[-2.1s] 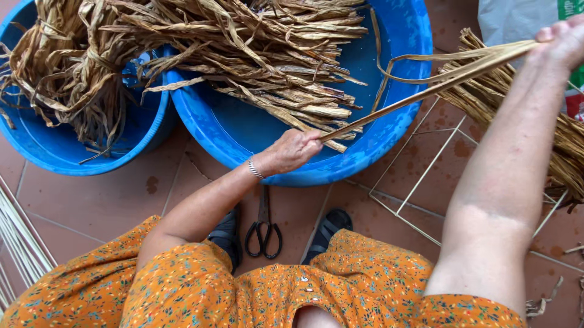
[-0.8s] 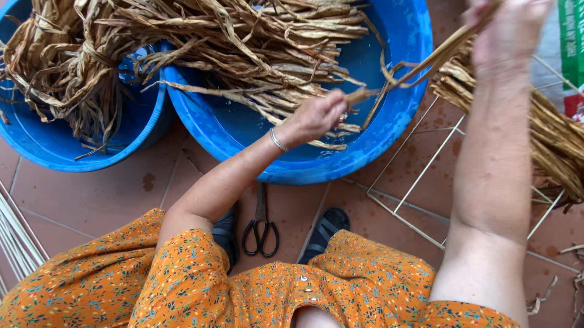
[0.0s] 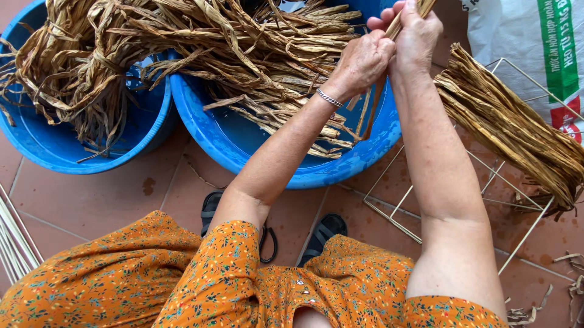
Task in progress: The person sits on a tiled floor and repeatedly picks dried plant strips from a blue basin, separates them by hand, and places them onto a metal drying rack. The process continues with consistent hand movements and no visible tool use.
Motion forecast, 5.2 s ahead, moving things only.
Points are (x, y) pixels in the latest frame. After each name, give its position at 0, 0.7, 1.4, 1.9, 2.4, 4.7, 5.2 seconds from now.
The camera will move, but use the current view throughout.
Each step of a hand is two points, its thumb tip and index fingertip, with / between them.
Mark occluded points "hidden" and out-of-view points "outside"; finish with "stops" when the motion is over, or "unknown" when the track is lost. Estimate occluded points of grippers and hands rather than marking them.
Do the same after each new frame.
bunch of dried plant strips: (380, 77) (435, 72) (428, 83) (417, 91) (421, 105) (429, 85) (421, 104)
left hand: (386, 38)/(383, 48) (355, 136)/(346, 140) (288, 148)/(283, 153) (262, 159)/(253, 151) (309, 151)/(308, 148) (334, 147)/(329, 153) (273, 155)/(279, 155)
right hand: outside/(402, 5) (540, 12)/(525, 16) (564, 12)/(550, 23) unknown

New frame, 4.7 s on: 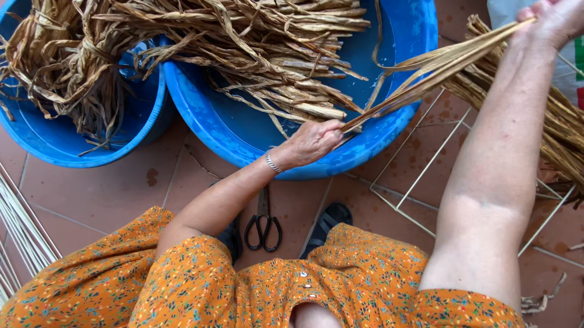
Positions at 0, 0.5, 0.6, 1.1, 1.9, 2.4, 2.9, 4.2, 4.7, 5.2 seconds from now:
bunch of dried plant strips: (443, 66) (432, 87) (433, 86) (436, 80) (378, 74) (413, 52) (412, 71) (423, 92) (373, 96) (354, 17)
left hand: (338, 136)/(333, 142) (274, 144)/(281, 144) (268, 132)/(272, 131) (342, 114)/(338, 113) (385, 26)/(384, 41) (371, 89)/(373, 95) (323, 123)/(322, 125) (317, 126)/(318, 121) (323, 39)/(332, 38) (337, 19)/(344, 20)

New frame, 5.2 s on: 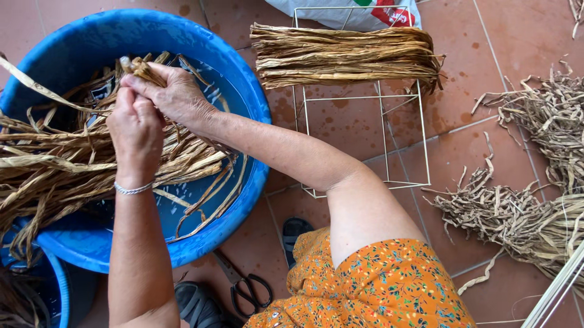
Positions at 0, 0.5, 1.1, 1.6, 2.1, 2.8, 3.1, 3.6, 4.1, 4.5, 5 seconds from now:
bunch of dried plant strips: (151, 80) (217, 102) (231, 84) (241, 76) (249, 69) (255, 87) (225, 93) (204, 95) (226, 60) (243, 57) (221, 83)
left hand: (135, 92)/(145, 87) (195, 95)/(208, 102) (218, 136)/(227, 145) (213, 163)/(217, 170) (191, 191)/(196, 198) (197, 179)/(196, 180) (161, 126)/(170, 125) (170, 75)/(187, 89) (203, 118)/(209, 131) (205, 158)/(210, 170) (216, 164)/(189, 138)
right hand: (130, 81)/(124, 80) (183, 22)/(184, 28) outside outside outside (236, 0)/(248, 11) (171, 62)/(174, 65) (154, 38)/(158, 52) outside outside outside/(199, 6)

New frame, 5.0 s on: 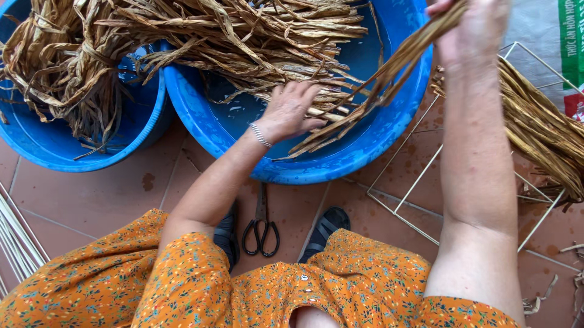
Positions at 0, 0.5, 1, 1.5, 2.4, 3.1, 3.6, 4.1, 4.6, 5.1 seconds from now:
bunch of dried plant strips: (392, 71) (332, 123) (351, 116) (361, 63) (329, 14) (362, 33) (582, 117) (535, 111) hidden hidden
left hand: (317, 130)/(314, 92) (296, 108)/(307, 80) (297, 96)/(302, 80) (374, 80)/(361, 3) outside outside (470, 44)/(463, 44) (446, 55)/(442, 26) (300, 96)/(296, 92) (292, 116)/(296, 97)
right hand: outside (329, 103)/(316, 91) (348, 87)/(332, 76) (362, 10)/outside (334, 58)/(334, 55) (471, 88)/(488, 80) outside outside (471, 83)/(473, 67) (354, 105)/(359, 96)

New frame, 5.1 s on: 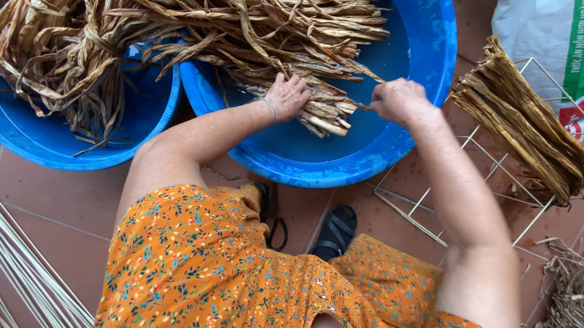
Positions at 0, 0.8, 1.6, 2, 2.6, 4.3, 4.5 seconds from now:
small bunch of dried plant strips: hidden (330, 98) outside outside (461, 66) hidden hidden
left hand: (302, 114)/(307, 95) (318, 75)/(314, 58) outside/(411, 12) outside (415, 94)/(407, 102) (296, 136)/(297, 132) (309, 135)/(310, 132)
right hand: (369, 109)/(373, 99) (360, 104)/(373, 95) outside outside (556, 6)/(550, 11) unknown

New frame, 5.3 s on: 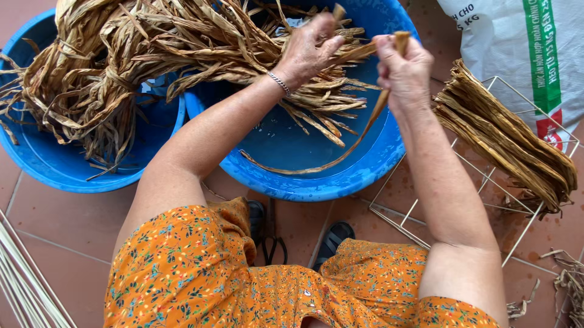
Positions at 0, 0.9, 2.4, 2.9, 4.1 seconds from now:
small bunch of dried plant strips: (376, 111) (374, 72) (419, 124) (410, 112) (394, 88)
left hand: (344, 44)/(336, 28) (407, 33)/(402, 33) (271, 153)/(273, 151) (326, 106)/(327, 96) (418, 40)/(417, 28)
right hand: (381, 40)/(380, 43) outside (575, 49)/(556, 56) (451, 34)/(458, 40) (471, 2)/(453, 7)

